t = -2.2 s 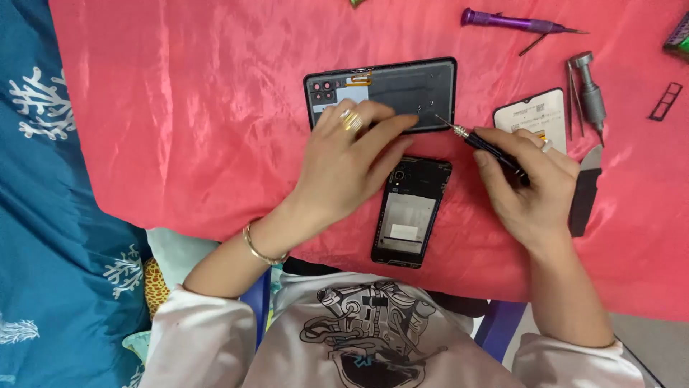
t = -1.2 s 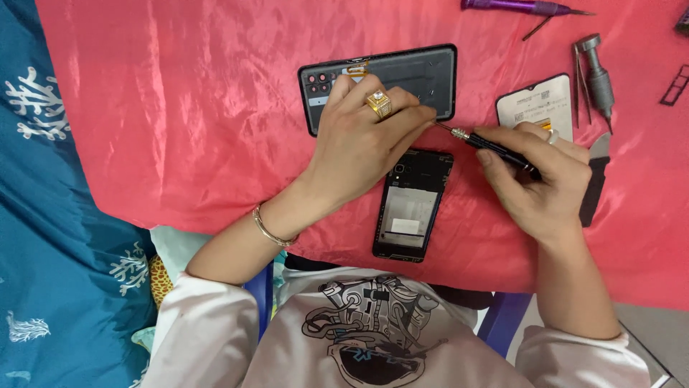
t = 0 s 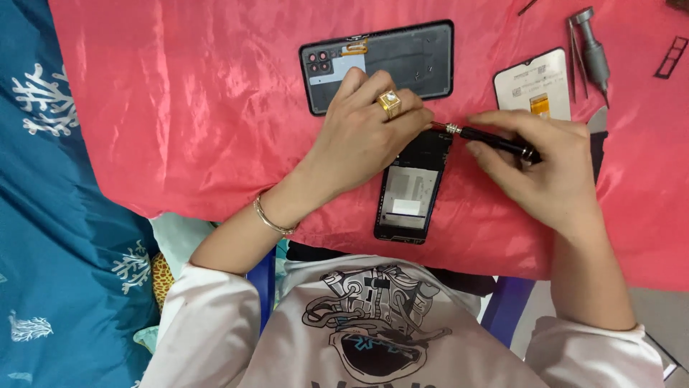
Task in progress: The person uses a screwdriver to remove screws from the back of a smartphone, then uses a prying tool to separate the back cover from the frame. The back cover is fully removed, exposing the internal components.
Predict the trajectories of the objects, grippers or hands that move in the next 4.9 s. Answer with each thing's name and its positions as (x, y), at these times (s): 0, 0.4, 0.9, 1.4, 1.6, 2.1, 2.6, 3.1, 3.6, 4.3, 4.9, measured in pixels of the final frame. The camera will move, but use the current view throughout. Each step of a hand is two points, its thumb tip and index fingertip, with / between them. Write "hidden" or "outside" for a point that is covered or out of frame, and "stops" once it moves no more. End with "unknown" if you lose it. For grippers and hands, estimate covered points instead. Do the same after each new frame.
black precision screwdriver: (487, 138) (496, 146) (492, 146) (487, 146) (487, 147) (474, 148) (444, 144) (436, 138) (428, 138) (402, 145) (399, 144)
left hand: (435, 115)/(424, 114) (431, 123)/(428, 117) (433, 128)/(429, 118) (430, 124)/(425, 117) (431, 125)/(429, 116) (424, 138)/(420, 124) (391, 164)/(386, 142) (389, 158)/(389, 140) (389, 158)/(388, 139) (386, 160)/(386, 139) (382, 161)/(382, 140)
right hand: (472, 143)/(474, 124) (484, 145)/(487, 136) (480, 143)/(483, 138) (478, 143)/(480, 135) (473, 147)/(476, 138) (464, 155)/(463, 140) (437, 150)/(434, 134) (432, 142)/(432, 126) (422, 142)/(444, 134) (433, 139)/(432, 138) (408, 146)/(425, 139)

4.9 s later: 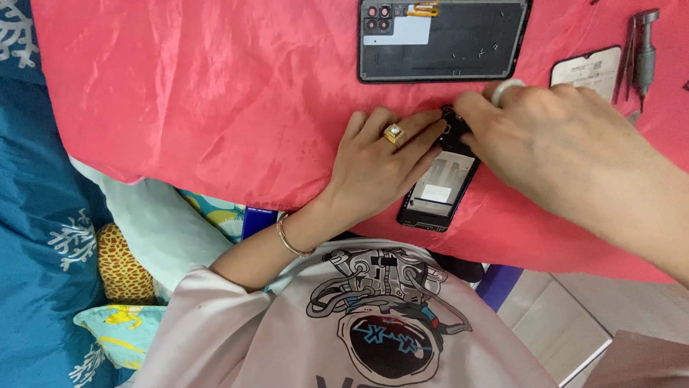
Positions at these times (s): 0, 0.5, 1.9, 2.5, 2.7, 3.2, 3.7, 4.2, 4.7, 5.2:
black precision screwdriver: (463, 126) (460, 115) hidden hidden hidden (499, 149) (502, 136) (524, 202) (538, 266) (548, 279)
black opened smartphone body: (442, 170) (439, 170) (453, 175) (448, 176) (450, 179) (455, 179) (466, 181) (483, 209) (517, 243) (517, 254)
left hand: (442, 143)/(445, 120) (440, 144)/(444, 121) (446, 146)/(447, 123) (444, 146)/(445, 124) (445, 149)/(449, 125) (447, 162)/(438, 129) (455, 159)/(456, 125) (479, 194)/(485, 175) (530, 276)/(535, 255) (524, 274)/(535, 263)
right hand: (476, 130)/(495, 124) (466, 121)/(514, 140) (495, 130)/(491, 147) (499, 126)/(492, 154) (480, 123)/(507, 140) (468, 169)/(497, 110) (478, 172)/(500, 116) (479, 203)/(524, 166) (498, 255)/(518, 239) (507, 259)/(543, 264)

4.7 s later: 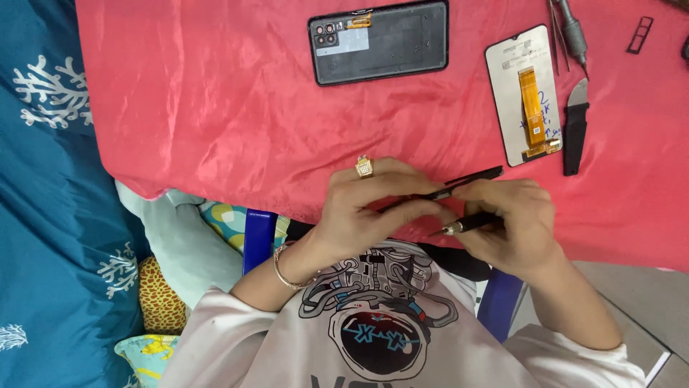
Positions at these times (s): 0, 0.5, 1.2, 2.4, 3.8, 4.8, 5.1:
black precision screwdriver: (477, 221) (477, 225) (474, 174) (466, 160) (484, 81) (478, 105) (481, 136)
black opened smartphone body: (436, 191) (434, 194) (423, 153) (427, 156) (419, 149) stops
left hand: (433, 207)/(434, 188) (426, 205)/(434, 194) (423, 138)/(415, 109) (428, 150)/(425, 110) (399, 112)/(399, 74) (397, 86)/(403, 61) (420, 103)/(427, 97)
right hand: (441, 215)/(456, 199) (441, 212)/(469, 211) (465, 176)/(469, 160) (470, 162)/(469, 149) (478, 82)/(479, 65) (476, 104)/(475, 95) (472, 134)/(474, 123)

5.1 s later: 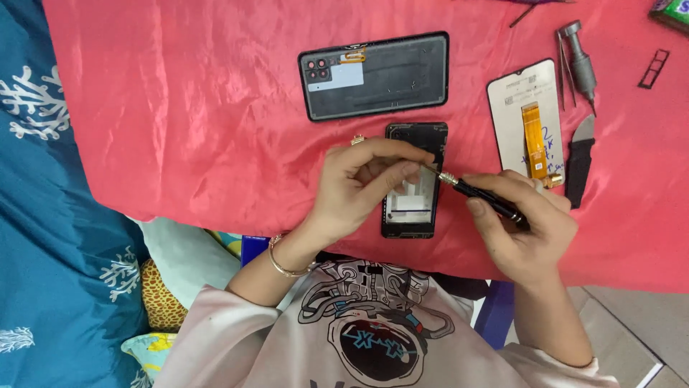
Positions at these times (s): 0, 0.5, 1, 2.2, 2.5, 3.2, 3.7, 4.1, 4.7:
black precision screwdriver: (479, 195) (483, 214) (485, 216) (489, 216) (499, 208) (517, 159) (501, 143) (495, 141) (474, 134)
left hand: (414, 164)/(422, 158) (419, 188)/(424, 182) (418, 195)/(426, 196) (434, 203)/(440, 197) (446, 200)/(449, 186) (444, 155)/(448, 133) (443, 149)/(443, 128) stops
right hand: (469, 193)/(471, 180) (475, 212)/(477, 198) (480, 213)/(474, 202) (471, 220)/(476, 203) (484, 213)/(491, 199) (505, 161)/(508, 150) (490, 146)/(491, 131) (488, 147)/(490, 128) (470, 138)/(494, 133)

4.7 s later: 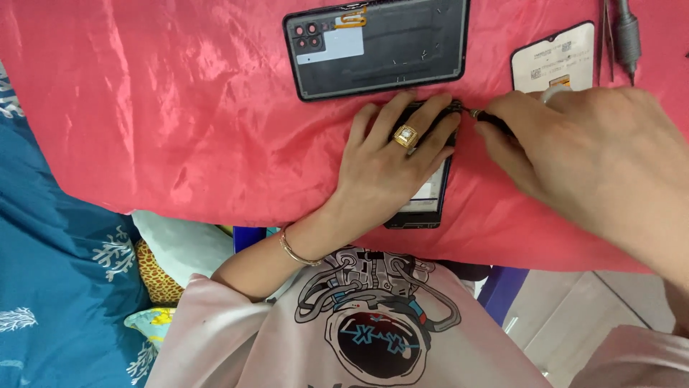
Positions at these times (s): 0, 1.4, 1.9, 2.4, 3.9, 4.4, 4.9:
black precision screwdriver: (493, 121) (482, 120) (490, 122) (491, 122) (515, 121) (516, 118) (494, 132)
left hand: (451, 137)/(454, 116) (436, 136)/(442, 119) (437, 141)/(440, 122) (441, 142)/(438, 120) (444, 137)/(449, 118) (448, 136)/(452, 116) (442, 164)/(455, 121)
right hand: (488, 125)/(517, 119) (478, 120)/(534, 128) (481, 140)/(510, 103) (492, 129)/(507, 103) (502, 124)/(515, 118) (501, 122)/(511, 110) (493, 140)/(503, 113)

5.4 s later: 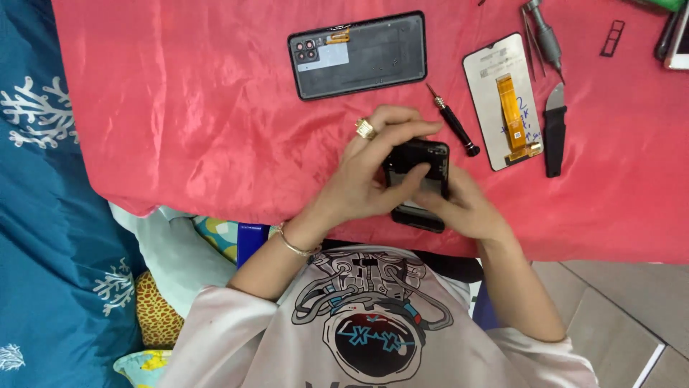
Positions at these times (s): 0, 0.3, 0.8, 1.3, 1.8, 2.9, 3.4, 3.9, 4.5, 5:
black precision screwdriver: (452, 120) (452, 120) (452, 120) (452, 120) hidden (492, 150) (484, 287) (493, 353) (500, 351) (490, 371)
black opened smartphone body: (418, 184) (441, 165) (444, 171) (437, 182) (455, 178) (391, 192) (404, 267) (411, 316) (406, 315) (404, 348)
left hand: (425, 163)/(435, 127) (350, 112)/(409, 92) (354, 97)/(423, 90) (357, 97)/(428, 95) (379, 103)/(425, 89) (400, 168)/(402, 152) (410, 264)/(405, 255) (438, 311)/(432, 289) (441, 313)/(436, 303) (451, 346)/(439, 347)
right hand: (414, 192)/(404, 171) (424, 177)/(455, 126) (421, 192)/(480, 135) (411, 206)/(468, 151) (431, 203)/(431, 180) (493, 153)/(494, 137) (479, 272)/(489, 252) (485, 318)/(489, 309) (477, 317)/(500, 309) (459, 332)/(485, 320)

